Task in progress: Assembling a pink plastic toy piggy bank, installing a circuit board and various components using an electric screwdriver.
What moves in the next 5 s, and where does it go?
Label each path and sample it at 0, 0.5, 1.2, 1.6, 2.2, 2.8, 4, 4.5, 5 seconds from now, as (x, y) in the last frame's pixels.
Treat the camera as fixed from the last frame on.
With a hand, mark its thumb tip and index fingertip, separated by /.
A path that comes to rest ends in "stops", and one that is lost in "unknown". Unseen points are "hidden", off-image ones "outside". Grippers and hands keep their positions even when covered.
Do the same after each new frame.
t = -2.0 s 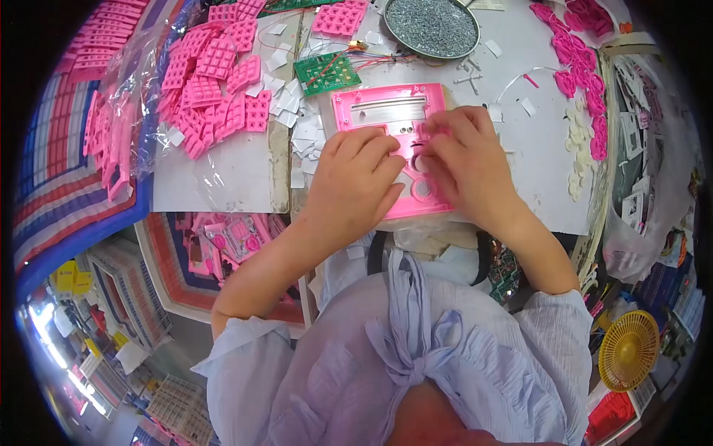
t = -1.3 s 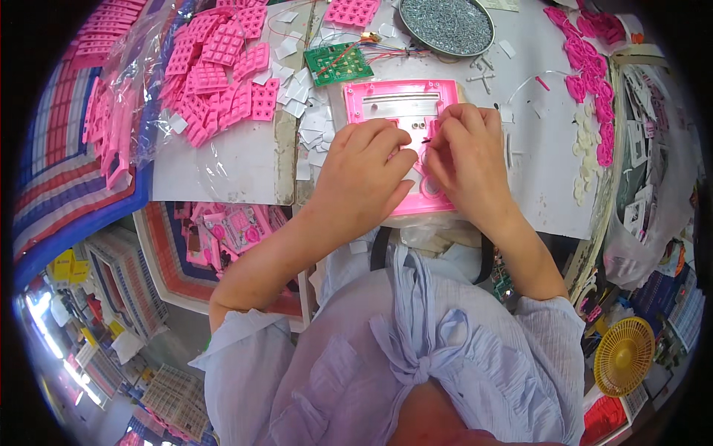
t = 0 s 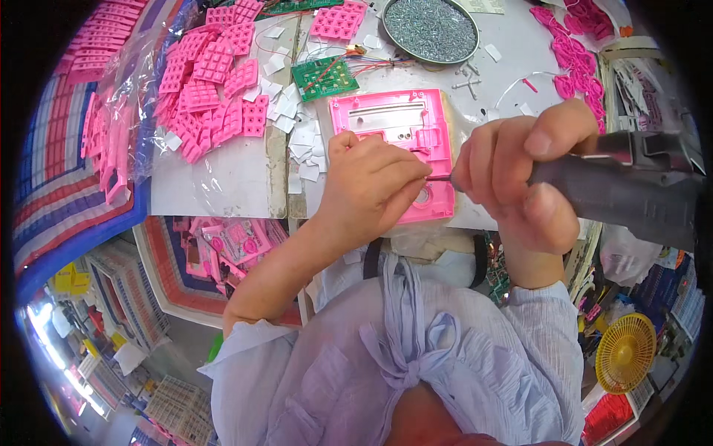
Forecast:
dark gray electric screwdriver: (596, 186) (556, 170) (591, 177) (617, 243) (547, 189) (538, 120) hidden hidden hidden
pink plastic keypad: (242, 77) (242, 77) (242, 77) (242, 77) (242, 77) (242, 77) (321, 157) (371, 178) (364, 153)
left hand: (418, 186)/(423, 177) (410, 187)/(412, 169) (412, 189)/(416, 177) (430, 184)/(421, 179) (418, 197)/(414, 170) (402, 185)/(403, 165) (297, 166)/(297, 153) (321, 198)/(317, 169) (293, 111)/(285, 101)
right hand: (540, 200)/(540, 120) (468, 169)/(472, 127) (501, 159)/(486, 101) (549, 198)/(541, 131) (469, 173)/(475, 135) (455, 147)/(451, 113) (423, 177)/(440, 128) (374, 167)/(378, 156) (372, 235)/(355, 161)

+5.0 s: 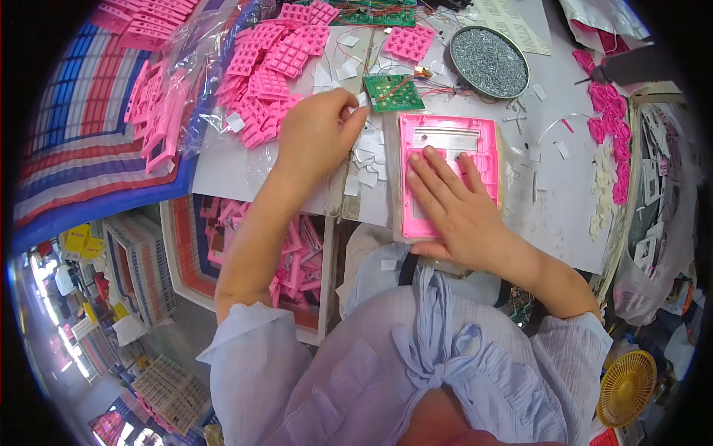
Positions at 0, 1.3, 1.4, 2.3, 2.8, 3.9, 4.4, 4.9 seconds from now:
green and brown circuit board with wires: (393, 93) (349, 129) (339, 122) (320, 152) (438, 245) (432, 168) stops
small white paper square: hidden (458, 67) (464, 81) hidden hidden hidden hidden hidden
left hand: (361, 117)/(354, 107) (352, 149)/(365, 125) (337, 140)/(357, 121) (318, 166)/(335, 145) (424, 259)/(433, 248) (402, 216)/(397, 197) (416, 228)/(421, 190) (413, 230)/(423, 193)
right hand: (418, 244)/(415, 174) (426, 89)/(414, 90) (439, 90)/(425, 95) (400, 136)/(378, 142) (552, 276)/(556, 254) (440, 165)/(428, 137) (452, 167)/(453, 128) (431, 222)/(432, 173)

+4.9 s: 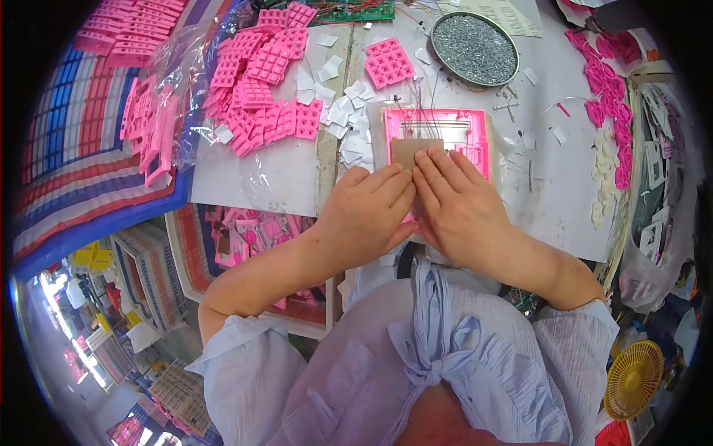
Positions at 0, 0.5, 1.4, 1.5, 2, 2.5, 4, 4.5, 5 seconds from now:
dark gray electric screwdriver: hidden hidden (622, 98) (628, 161) (618, 220) (644, 177) (585, 197) (571, 195) (527, 223)
left hand: (405, 227)/(413, 189) (476, 58)/(470, 54) (463, 122)/(462, 114) (447, 166)/(447, 159) (443, 195)/(445, 192) (458, 52)/(453, 48) (423, 197)/(425, 191) (400, 190)/(397, 187) (397, 192)/(378, 201)
right hand: (423, 218)/(421, 168) (419, 215)/(419, 171) (607, 96)/(588, 51) (618, 163)/(608, 117) (617, 255)/(608, 199) (627, 164)/(621, 133) (543, 224)/(530, 173) (504, 223)/(498, 180) (407, 212)/(437, 195)

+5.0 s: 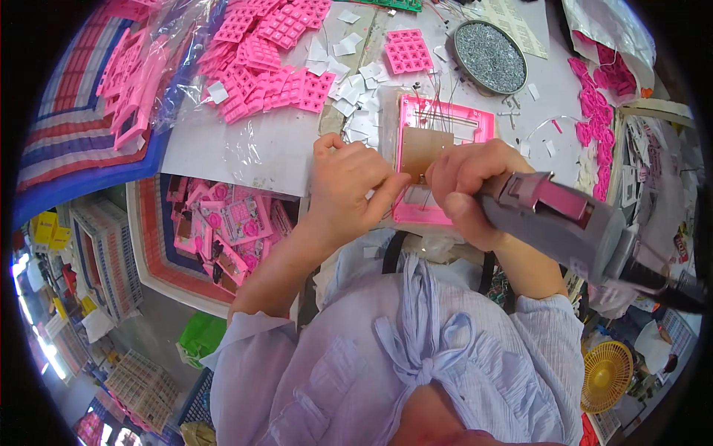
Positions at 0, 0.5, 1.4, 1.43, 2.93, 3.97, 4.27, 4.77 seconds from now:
dark gray electric screwdriver: (551, 221) (554, 206) (574, 160) (568, 147) hidden (559, 75) stops
left hand: (402, 180)/(383, 187) (400, 188)/(403, 183) (414, 180)/(407, 159) (411, 179)/(401, 156) (411, 184)/(414, 168) (410, 188)/(413, 176) stops
right hand: (446, 197)/(472, 185) (461, 188)/(474, 169) (501, 184)/(500, 160) (491, 161)/(491, 143) (430, 183)/(421, 161) (437, 172)/(434, 153) (437, 173)/(433, 153) (441, 170)/(441, 152)

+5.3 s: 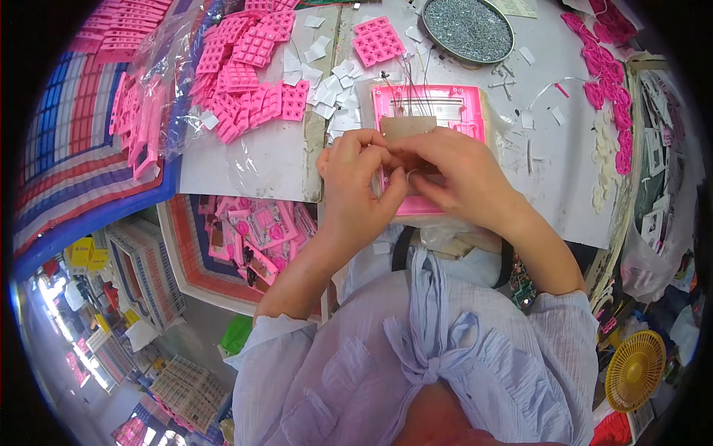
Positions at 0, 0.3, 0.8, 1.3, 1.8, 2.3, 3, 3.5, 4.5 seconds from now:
left hand: (395, 173)/(393, 165) (392, 182)/(393, 173) (398, 181)/(396, 175) (398, 183)/(397, 175) (399, 183)/(398, 175) (408, 178)/(406, 169) (408, 179)/(407, 173) (403, 172)/(410, 165) (370, 191)/(358, 177)
right hand: (415, 171)/(401, 147) (419, 172)/(414, 162) (422, 171)/(419, 163) (420, 171)/(420, 163) (420, 171)/(420, 162) (425, 187)/(416, 161) (431, 178)/(426, 167) (424, 198)/(418, 184) (433, 212)/(407, 186)

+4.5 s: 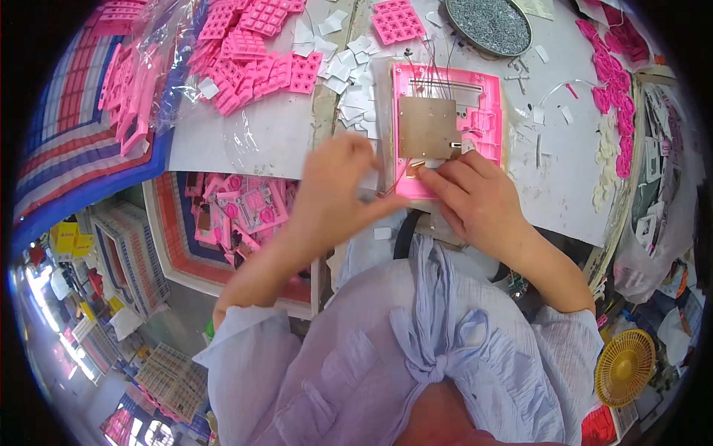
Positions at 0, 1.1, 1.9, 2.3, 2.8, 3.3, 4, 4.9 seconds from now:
left hand: (381, 173)/(369, 157) (454, 202)/(468, 183) (410, 200)/(424, 171) (438, 213)/(451, 192) (439, 203)/(450, 195) (439, 205)/(449, 197) (431, 207)/(463, 193) (440, 209)/(480, 194)
right hand: (443, 198)/(421, 169) (513, 199)/(522, 163) (491, 170)/(491, 163) (491, 184)/(497, 173) (499, 208)/(501, 197) (494, 210)/(491, 195) (487, 199)/(490, 186) (467, 116)/(473, 109)

